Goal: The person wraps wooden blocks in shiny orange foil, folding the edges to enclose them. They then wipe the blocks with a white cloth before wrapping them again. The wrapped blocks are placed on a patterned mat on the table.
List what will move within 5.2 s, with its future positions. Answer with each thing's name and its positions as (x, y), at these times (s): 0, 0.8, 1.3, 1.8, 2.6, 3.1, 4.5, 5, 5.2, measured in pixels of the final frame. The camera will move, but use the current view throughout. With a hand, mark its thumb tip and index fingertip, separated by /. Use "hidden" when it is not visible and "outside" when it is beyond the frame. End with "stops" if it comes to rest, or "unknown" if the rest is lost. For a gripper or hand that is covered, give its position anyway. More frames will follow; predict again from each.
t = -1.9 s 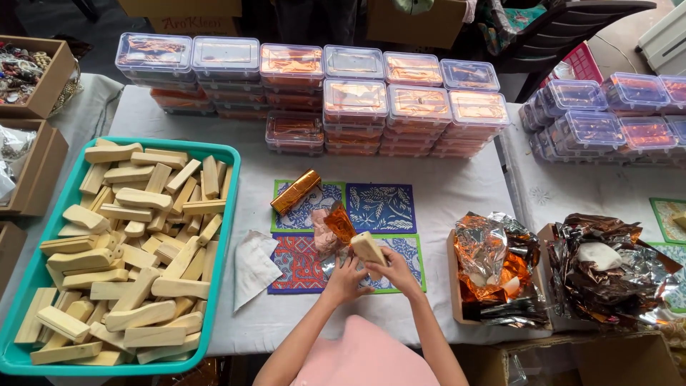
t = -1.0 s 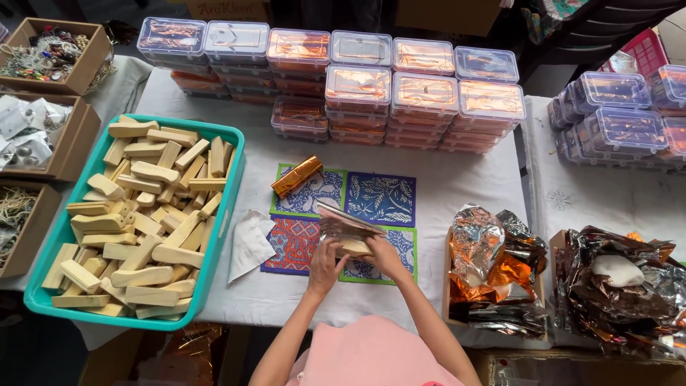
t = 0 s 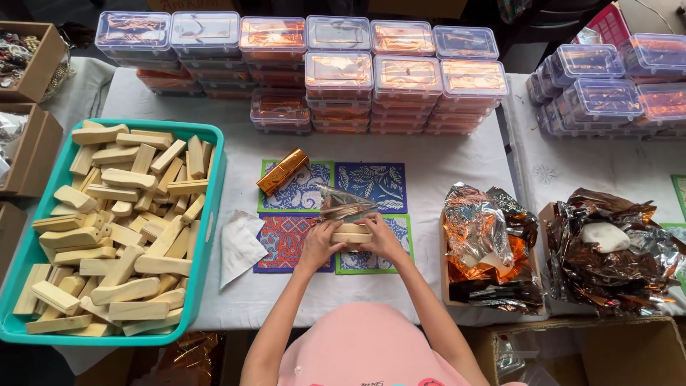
left hand: (343, 245)/(341, 221) (337, 244)/(334, 218) (335, 244)/(333, 221) (344, 251)/(344, 237) (344, 241)/(342, 233) (343, 236)/(340, 221) (347, 245)/(345, 230) stops
right hand: (358, 249)/(356, 222) (355, 245)/(358, 220) (354, 245)/(356, 220) (355, 243)/(355, 220) (357, 243)/(354, 219) (354, 242)/(353, 229) (357, 225)/(357, 219) (353, 247)/(349, 223) (356, 245)/(350, 223)

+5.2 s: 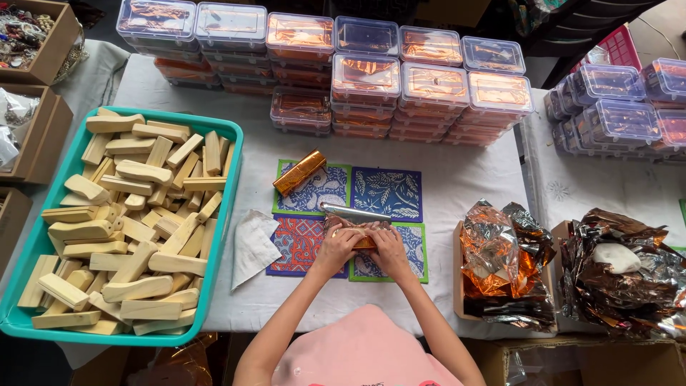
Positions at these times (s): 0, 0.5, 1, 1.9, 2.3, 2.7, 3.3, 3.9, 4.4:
left hand: (355, 253)/(363, 234) (355, 250)/(361, 231) (352, 246)/(358, 223) (345, 220)/(331, 206) (346, 211)/(340, 196) (348, 228)/(331, 204) (347, 229)/(348, 198) (343, 226)/(353, 219) (347, 244)/(346, 224)
right hand: (370, 252)/(366, 229) (368, 253)/(368, 224) (370, 245)/(367, 220) (373, 248)/(369, 223) (372, 247)/(370, 222) (371, 246)/(368, 221) (363, 226)/(369, 191) (372, 231)/(373, 227) (374, 235)/(373, 228)

